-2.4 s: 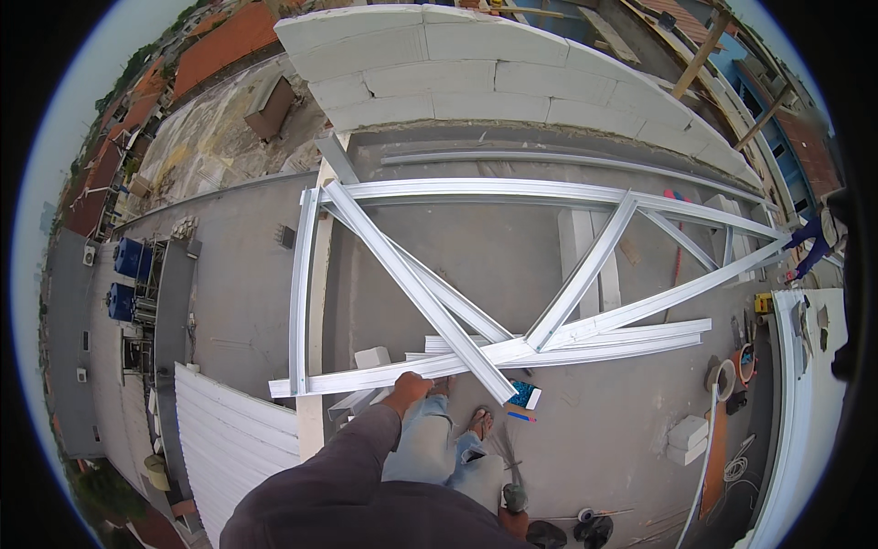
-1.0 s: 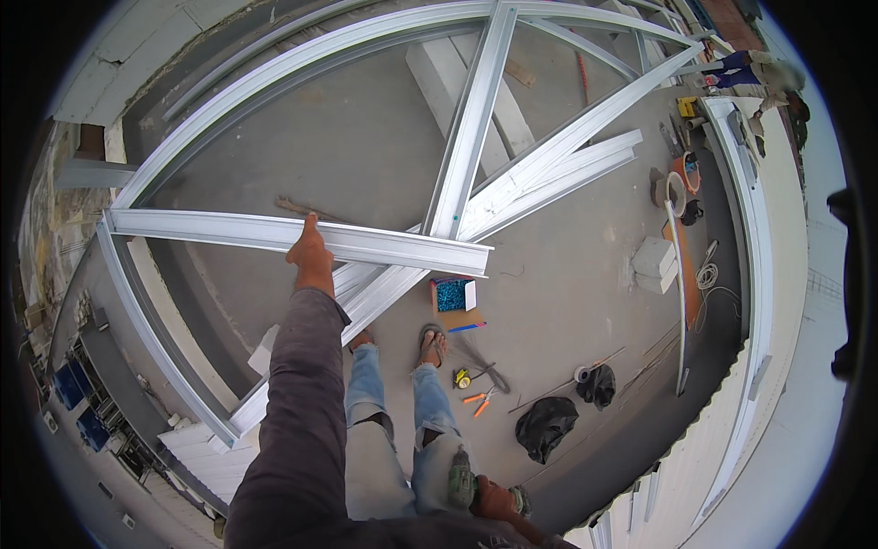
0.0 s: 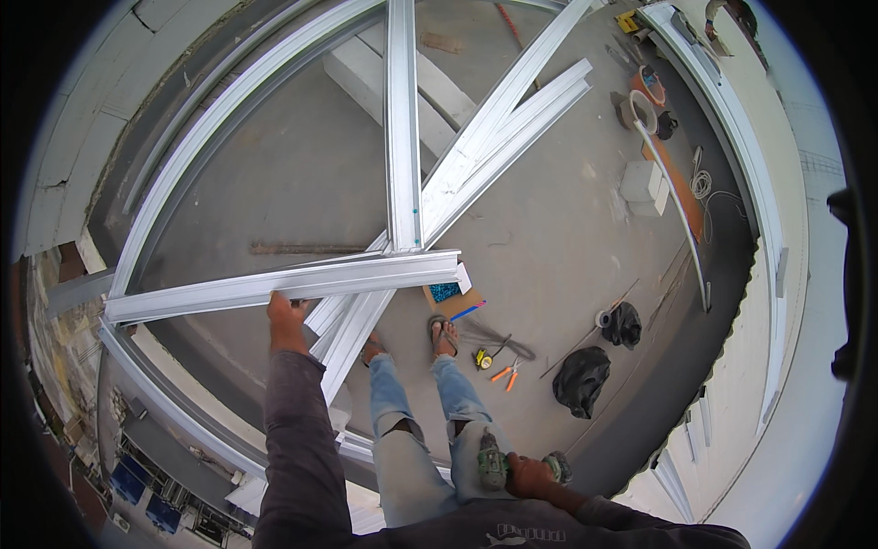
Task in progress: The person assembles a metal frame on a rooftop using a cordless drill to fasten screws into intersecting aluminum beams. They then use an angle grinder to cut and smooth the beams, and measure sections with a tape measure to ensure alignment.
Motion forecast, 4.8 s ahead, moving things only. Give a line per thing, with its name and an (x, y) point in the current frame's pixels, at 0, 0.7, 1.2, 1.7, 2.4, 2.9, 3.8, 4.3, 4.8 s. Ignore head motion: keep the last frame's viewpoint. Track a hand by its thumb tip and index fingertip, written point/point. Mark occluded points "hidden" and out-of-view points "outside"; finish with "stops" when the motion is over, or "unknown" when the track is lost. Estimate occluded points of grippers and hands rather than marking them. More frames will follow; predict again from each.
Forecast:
short silver metal channel beam: (281, 285) (265, 287) (253, 283) (251, 284) (262, 273) stops
green cordless drill: (502, 467) (501, 460) (501, 452) (500, 451) (533, 438) hidden hidden (667, 310) (659, 210)
left hand: (274, 286)/(284, 284) (296, 277)/(307, 283) (291, 277)/(296, 279) (292, 288)/(294, 307) (319, 428)/(322, 428) (362, 426)/(353, 422) (464, 335)/(454, 330) (578, 157)/(556, 152) (646, 266)/(626, 279)
right hand: (509, 477)/(514, 464) (504, 473)/(507, 453) (502, 461)/(508, 443) (508, 464)/(516, 447) (518, 461)/(522, 452) (509, 490)/(514, 481) (560, 438)/(563, 434) (659, 319)/(664, 320) (655, 211)/(660, 218)

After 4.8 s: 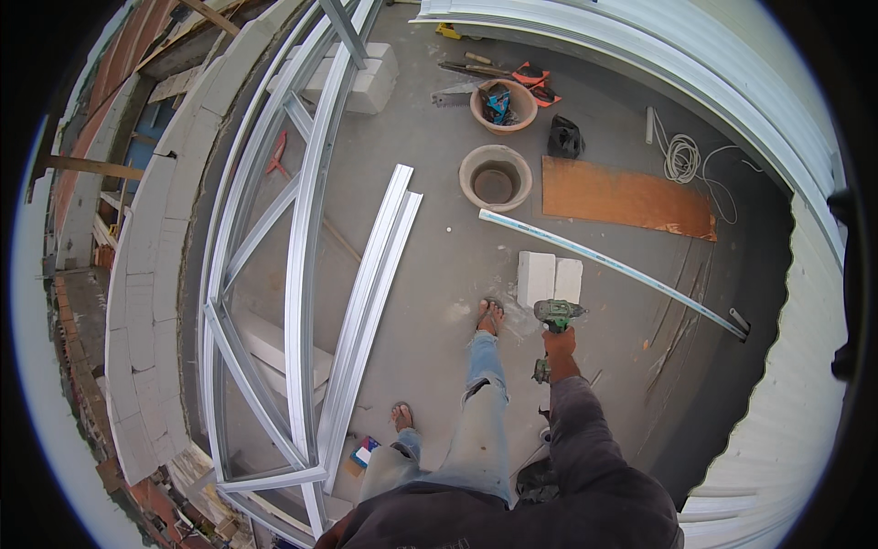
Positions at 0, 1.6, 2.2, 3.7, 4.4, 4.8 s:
left hand: (368, 504)/(366, 505) (319, 296)/(322, 277) (311, 121)/(311, 126) outside outside outside
right hand: (542, 332)/(565, 326) (512, 261)/(523, 254) (494, 86)/(503, 91) outside outside outside

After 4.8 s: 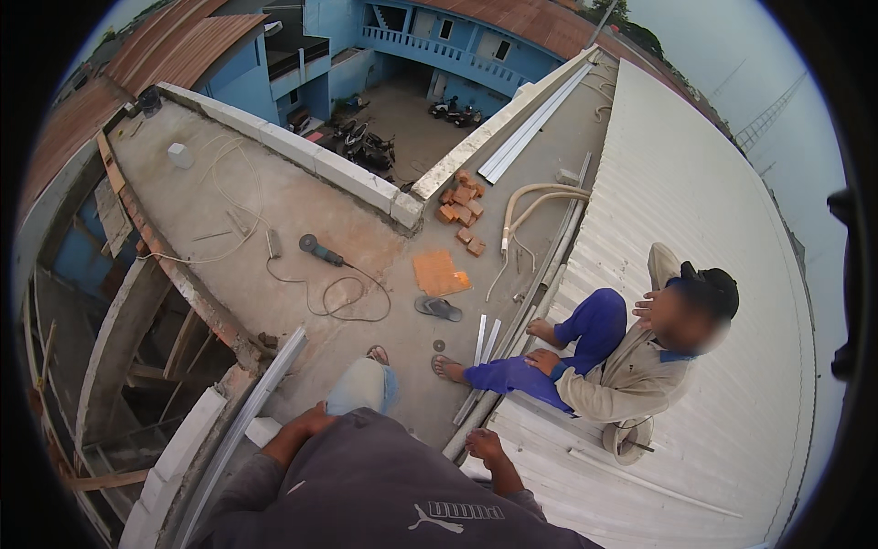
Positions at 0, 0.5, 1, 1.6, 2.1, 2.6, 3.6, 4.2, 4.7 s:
teal corded angle grinder: (322, 251) (322, 251) (322, 251) (322, 251) (322, 256) (259, 248) (503, 114) (390, 100) (613, 78)
left hand: (351, 421)/(328, 403) (326, 325)/(325, 328) (327, 303)/(332, 309) (389, 306)/(365, 338) (383, 304)/(363, 340) (286, 259)/(293, 255) (499, 200)/(511, 249) (387, 147)/(350, 175) (673, 128)/(709, 174)
right hand: (467, 434)/(468, 433) (449, 278)/(466, 267) (432, 195)/(441, 204) (362, 261)/(371, 257) (332, 271)/(339, 268) (320, 241)/(295, 248) (295, 190)/(300, 181) (330, 208)/(321, 213) (319, 203)/(317, 203)

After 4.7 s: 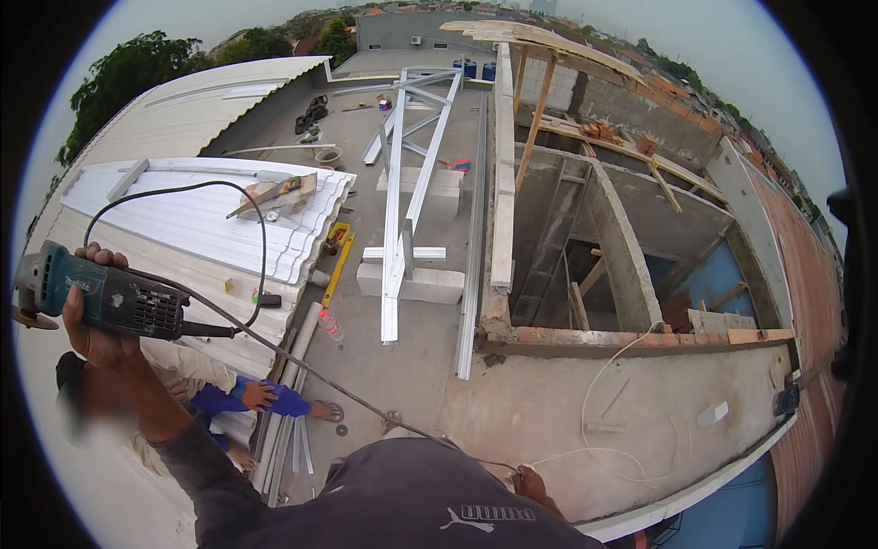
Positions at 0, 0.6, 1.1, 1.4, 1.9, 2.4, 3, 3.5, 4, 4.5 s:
teal corded angle grinder: (96, 292) (173, 275) (180, 281) (198, 263) (240, 161) (262, 83) (265, 63) (256, 67) (263, 67) (262, 72)
white power strip with cord: hidden (564, 371) (535, 307) (530, 213) (495, 175) (470, 200) (478, 224) (479, 239) (473, 230) (470, 242)
left hand: (77, 296)/(89, 249) (195, 332)/(198, 301) (212, 322)/(214, 304) (219, 302)/(220, 291) (252, 195)/(252, 191) (267, 106)/(268, 100) (270, 76)/(275, 71) (256, 82)/(263, 76) (253, 86)/(259, 78) (251, 94)/(258, 86)
right hand: (512, 474)/(517, 475) (578, 285)/(565, 304) (542, 83)/(529, 97) (484, 53)/(478, 66) (451, 35)/(448, 43) (448, 51)/(439, 61) (459, 88)/(451, 104) (464, 92)/(459, 104) (462, 93)/(453, 108) (462, 94)/(452, 108)

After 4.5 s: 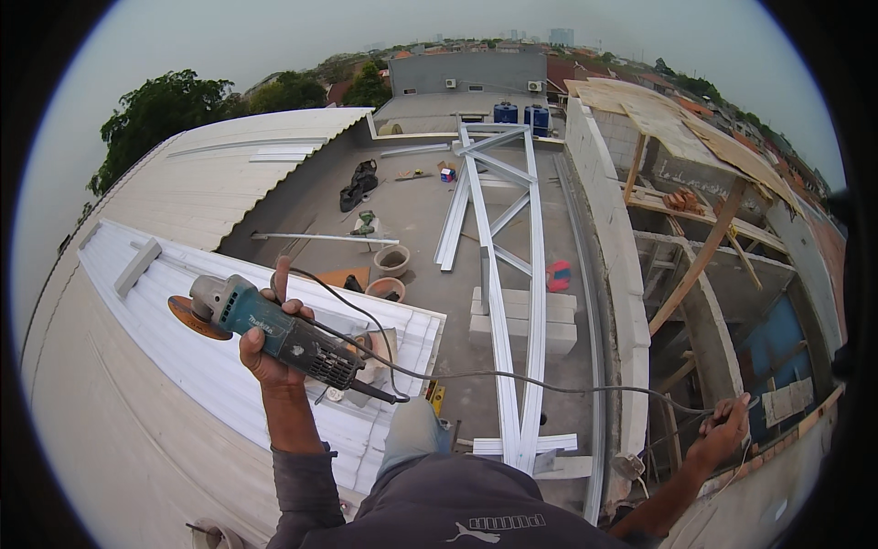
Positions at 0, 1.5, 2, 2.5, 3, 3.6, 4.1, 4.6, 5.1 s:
teal corded angle grinder: (268, 327) (342, 239) (334, 235) (333, 221) (360, 148) (362, 161) (365, 147) (375, 120) (389, 106)
white power strip with cord: (628, 468) (573, 256) (540, 236) (494, 195) (508, 181) (500, 190) (468, 161) (491, 183) hidden
left hand: (258, 334)/(270, 286) (342, 236)/(347, 235) (340, 234)/(340, 231) (338, 219)/(332, 220) (364, 146)/(360, 150) (361, 157)/(360, 160) (362, 143)/(363, 145) (377, 118)/(378, 121) (395, 105)/(393, 105)
right hand: (751, 395)/(728, 417) (597, 211)/(596, 228) (564, 176)/(564, 191) (517, 152)/(517, 162) (515, 150)/(518, 161) (510, 158)/(511, 167) (486, 134)/(485, 141) (500, 166)/(499, 169) (437, 130)/(438, 133)

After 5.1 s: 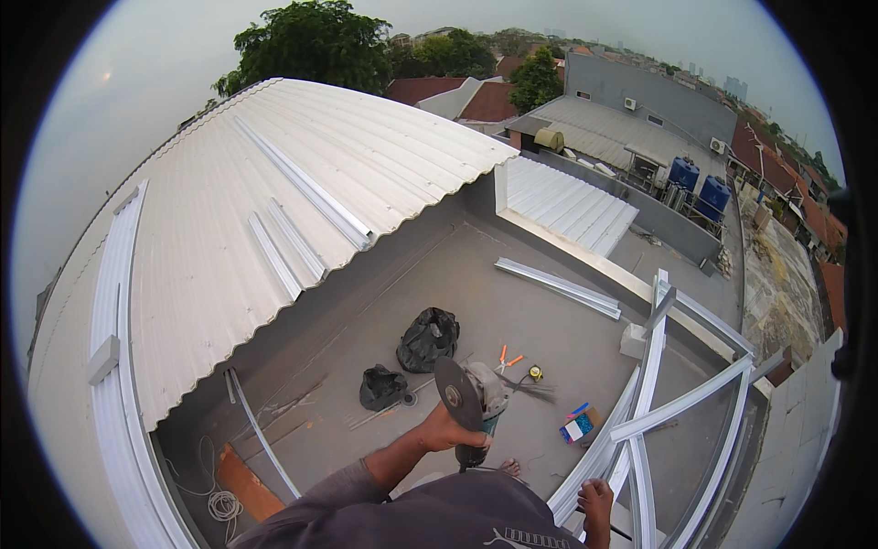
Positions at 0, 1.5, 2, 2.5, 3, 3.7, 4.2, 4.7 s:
teal corded angle grinder: (473, 409) (532, 422) (595, 391) (546, 354) (593, 309) (638, 255) (612, 257) (587, 330)
left hand: (487, 443)/(498, 392) (574, 296)/(568, 303) (654, 325)/(648, 331) (662, 326)/(659, 336) (676, 312)/(673, 322) (651, 265)/(652, 278) (632, 273)/(628, 293) (652, 343)/(656, 352)
right hand: (584, 488)/(585, 486) (528, 407)/(518, 428) (584, 377)/(575, 394) (559, 350)/(541, 353) (604, 308)/(587, 318) (646, 246)/(637, 254) (618, 256)/(610, 262) (594, 330)/(588, 335)

